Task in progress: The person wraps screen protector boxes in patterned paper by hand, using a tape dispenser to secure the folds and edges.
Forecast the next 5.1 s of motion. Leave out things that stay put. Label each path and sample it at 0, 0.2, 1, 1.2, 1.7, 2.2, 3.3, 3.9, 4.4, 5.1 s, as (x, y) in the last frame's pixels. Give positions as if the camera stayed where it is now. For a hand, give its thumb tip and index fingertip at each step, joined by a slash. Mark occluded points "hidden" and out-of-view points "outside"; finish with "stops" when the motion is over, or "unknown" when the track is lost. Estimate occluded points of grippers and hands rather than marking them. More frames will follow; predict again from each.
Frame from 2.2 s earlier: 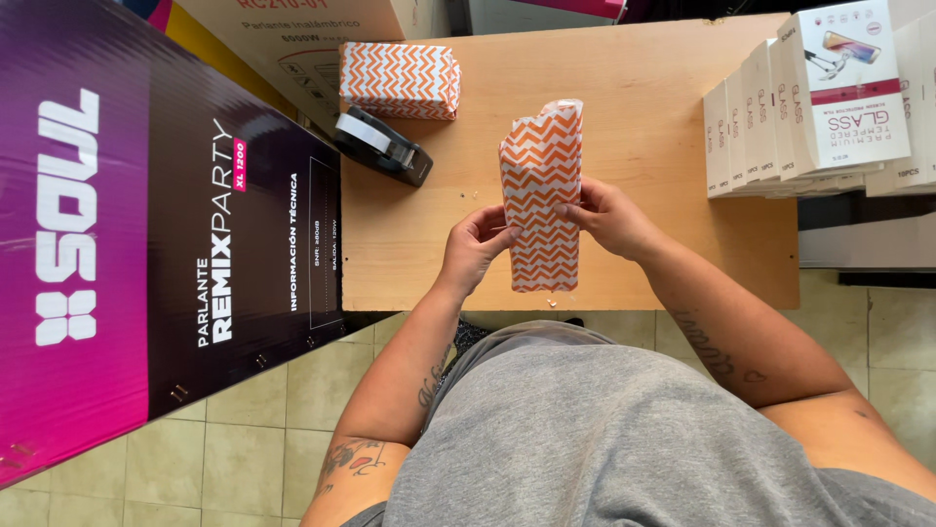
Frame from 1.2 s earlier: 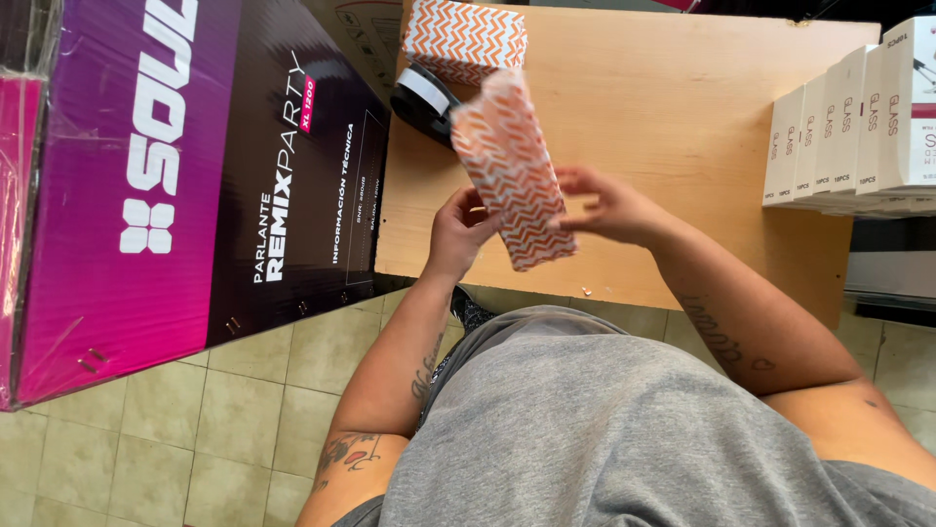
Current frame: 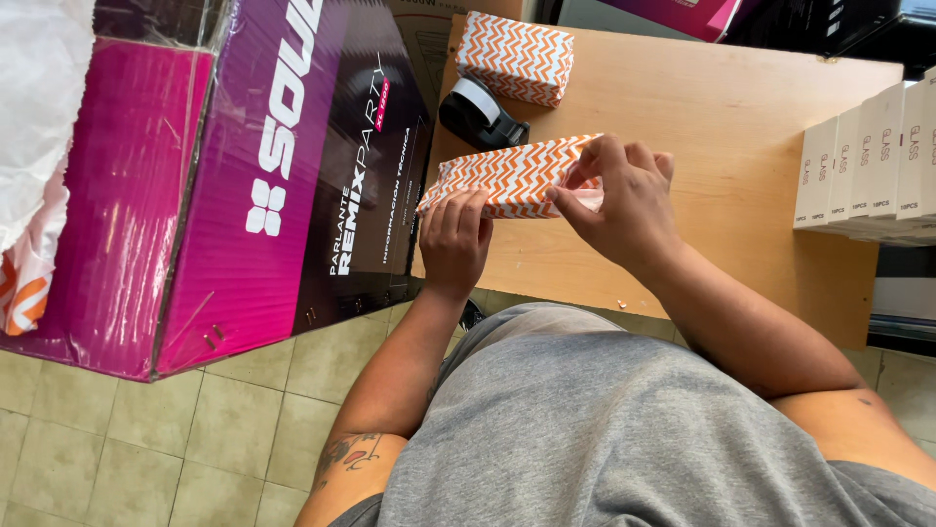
flat box in orange chevron wrapping paper: (512, 180) (512, 176) (542, 183) (557, 179) (542, 181) (520, 213) (505, 235) (507, 232) (504, 219) (520, 209)
left hand: (483, 207)/(486, 190) (480, 204)/(483, 187) (498, 214)/(499, 193) (513, 217)/(507, 196) (552, 215)/(531, 204) (534, 237)/(514, 224) (510, 259)/(497, 244) (516, 257)/(496, 243) (515, 238)/(494, 230) (539, 239)/(515, 216)
right hand: (546, 194)/(585, 169) (561, 188)/(582, 156) (573, 206)/(575, 137) (588, 185)/(603, 135) (582, 200)/(589, 183) (552, 203)/(555, 192) (528, 127)/(537, 133) (530, 165)/(537, 162) (541, 204)/(537, 196) (545, 202)/(557, 172)

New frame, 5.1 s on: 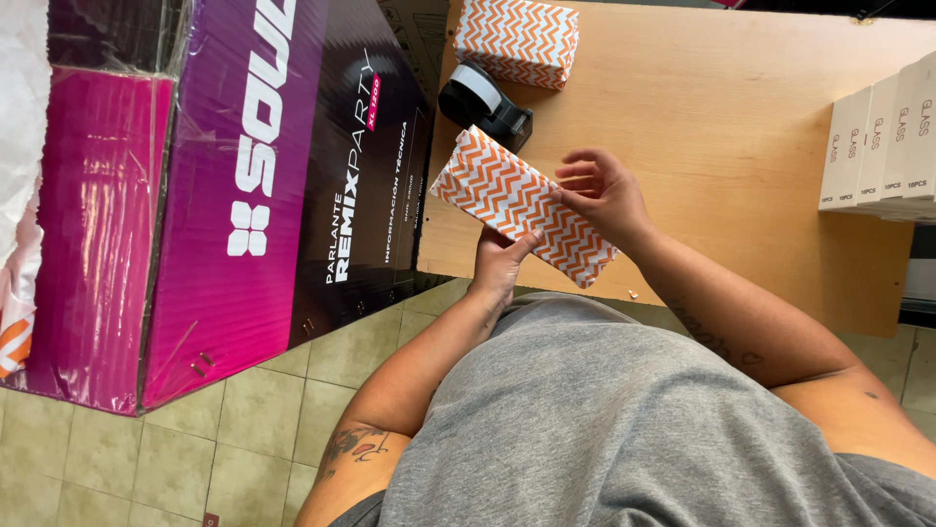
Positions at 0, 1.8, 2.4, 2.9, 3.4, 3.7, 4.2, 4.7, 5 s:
flat box in orange chevron wrapping paper: (524, 205) (717, 197) (726, 218) (719, 222) (720, 219) (725, 203) (761, 234) (753, 237) (700, 242)
left hand: (544, 235)/(519, 211) outside (592, 267)/(620, 267) (567, 393)/(600, 397) outside outside (734, 273)/(723, 190) (705, 252)/(704, 171) (661, 250)/(657, 165)
right hand: (548, 197)/(560, 165) (759, 207)/(760, 190) (767, 223)/(767, 203) (759, 227)/(759, 206) (760, 223)/(764, 195) (772, 220)/(788, 172) (767, 277)/(830, 197) (769, 279)/(862, 190) (725, 266)/(798, 178)

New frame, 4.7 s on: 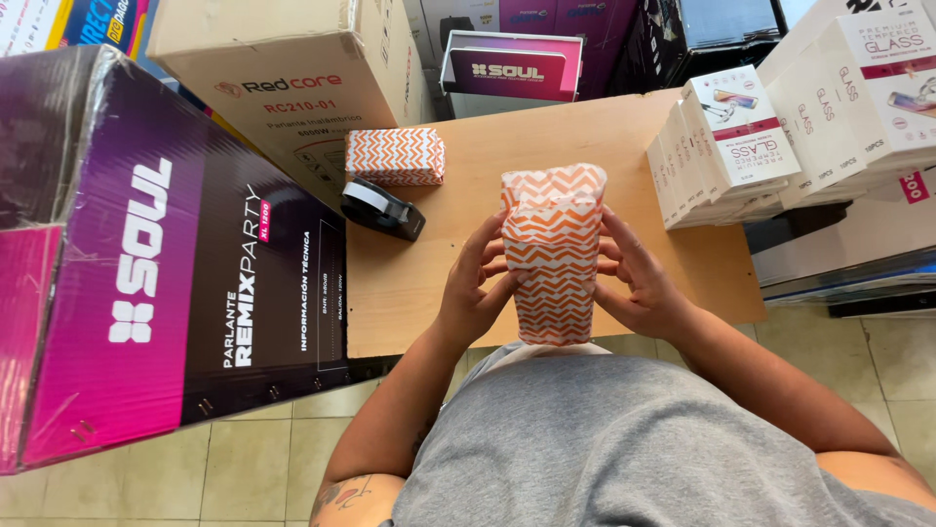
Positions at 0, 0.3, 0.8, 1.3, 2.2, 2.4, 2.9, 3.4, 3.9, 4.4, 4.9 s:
flat box in orange chevron wrapping paper: (553, 256) (517, 269) (498, 279) (496, 285) (494, 287) (492, 287) (494, 289) (503, 287) (531, 277) (569, 282) (565, 289)
left hand: (525, 276)/(497, 217) (493, 283)/(469, 220) (475, 255)/(471, 224) (482, 236)/(475, 218) (477, 233)/(485, 225) (488, 235)/(487, 227) (490, 235)/(494, 224) (501, 235)/(495, 221) (513, 209)/(516, 203) (560, 213)/(557, 207) (551, 218)/(550, 215)
right hand: (584, 286)/(606, 206) (543, 283)/(558, 207) (519, 257)/(521, 229) (518, 236)/(519, 228) (511, 243)/(520, 223) (505, 244)/(511, 225) (503, 244)/(506, 233) (513, 241)/(520, 242) (540, 216)/(544, 235) (580, 220)/(598, 202) (577, 223)/(585, 212)

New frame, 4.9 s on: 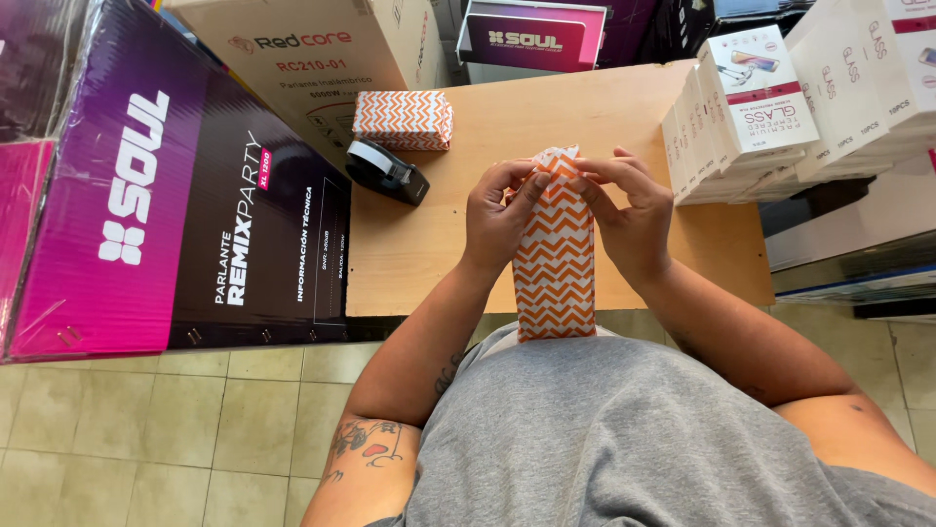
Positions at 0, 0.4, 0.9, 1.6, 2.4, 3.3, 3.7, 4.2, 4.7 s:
flat box in orange chevron wrapping paper: (554, 247) (551, 251) (560, 254) (565, 258) (564, 260) (550, 199) (567, 240) (569, 247) (576, 252)
left hand: (545, 174)/(544, 172) (542, 179)/(542, 170) (553, 184)/(555, 170) (549, 188)/(543, 201) (549, 187)/(549, 198) (591, 233)/(539, 162) (549, 231)/(536, 196) (552, 203)/(527, 164) (566, 197)/(555, 181)
right hand: (570, 179)/(578, 167) (560, 187)/(561, 171) (559, 191)/(558, 187) (578, 192)/(570, 206) (587, 192)/(580, 206) (585, 203)/(574, 169) (593, 193)/(602, 159) (592, 199)/(593, 178) (597, 197)/(602, 177)

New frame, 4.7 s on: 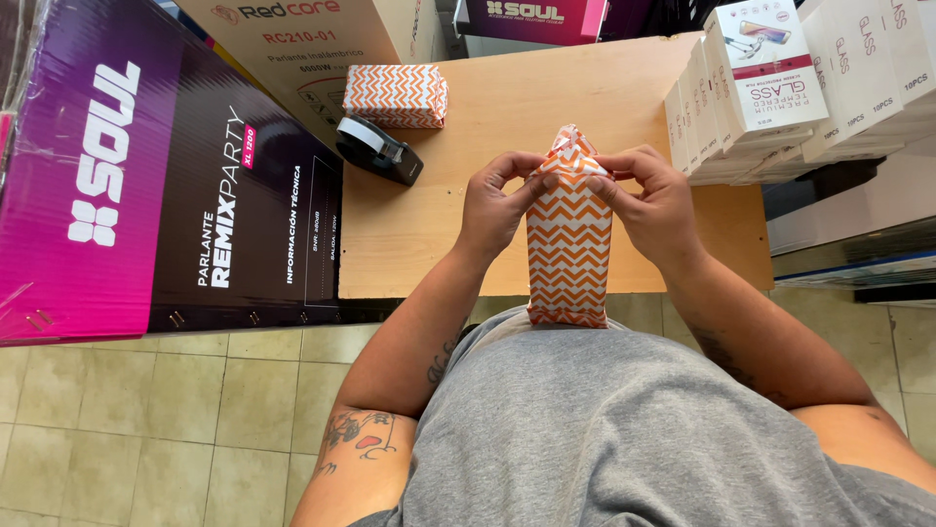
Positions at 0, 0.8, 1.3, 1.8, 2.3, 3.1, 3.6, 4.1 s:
flat box in orange chevron wrapping paper: (569, 234) (572, 237) (575, 239) (580, 243) (584, 236) (585, 238) (575, 240) (582, 253)
left hand: (560, 177)/(548, 160) (576, 157)/(573, 153) (571, 184)/(559, 172) (565, 190)/(561, 172) (573, 180)/(569, 165) (581, 189)/(576, 173) (570, 195)/(567, 178) (583, 224)/(584, 210)
right hand: (591, 177)/(597, 156) (593, 182)/(594, 169) (599, 183)/(598, 170) (602, 185)/(599, 182) (604, 177)/(605, 174) (578, 172)/(594, 169) (595, 180)/(591, 148) (608, 190)/(614, 169)

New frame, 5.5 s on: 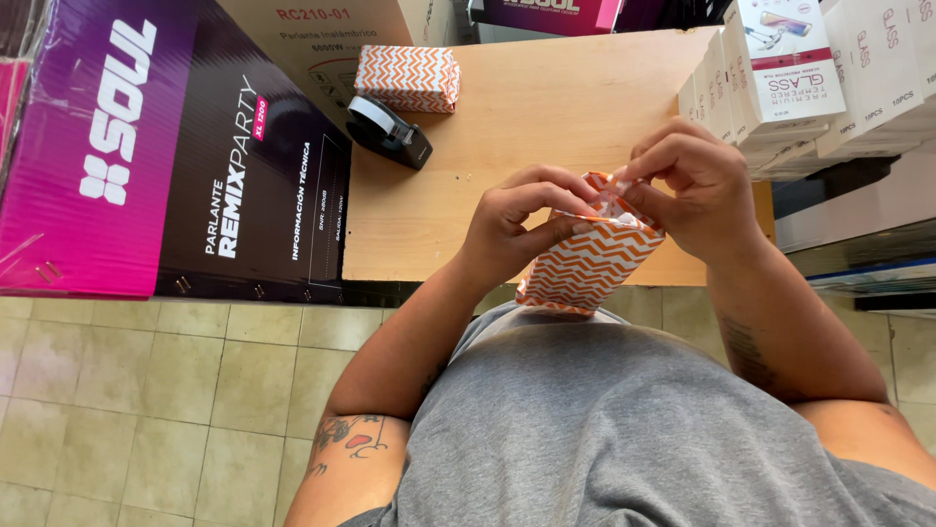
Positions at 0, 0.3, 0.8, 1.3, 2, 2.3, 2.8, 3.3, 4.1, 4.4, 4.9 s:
flat box in orange chevron wrapping paper: (589, 250) (602, 247) (600, 243) (588, 242) (574, 228) (573, 229) (570, 226) (568, 228) (584, 218) (595, 204) (571, 188)
left hand: (592, 223)/(593, 211) (605, 224)/(609, 212) (603, 210)/(603, 196) (593, 194)/(592, 185) (568, 167)/(558, 151) (573, 154)/(585, 145) (575, 149)/(587, 139) (574, 150)/(582, 141) (583, 205)/(577, 147) (583, 213)/(590, 183) (554, 210)/(561, 201)
right hand: (613, 182)/(628, 166) (628, 190)/(631, 181) (625, 186)/(630, 156) (643, 191)/(611, 156) (610, 182)/(603, 157) (606, 170)/(596, 136) (577, 156)/(583, 130) (586, 149)/(586, 134) (600, 162)/(619, 169) (604, 178)/(627, 164) (572, 191)/(564, 171)

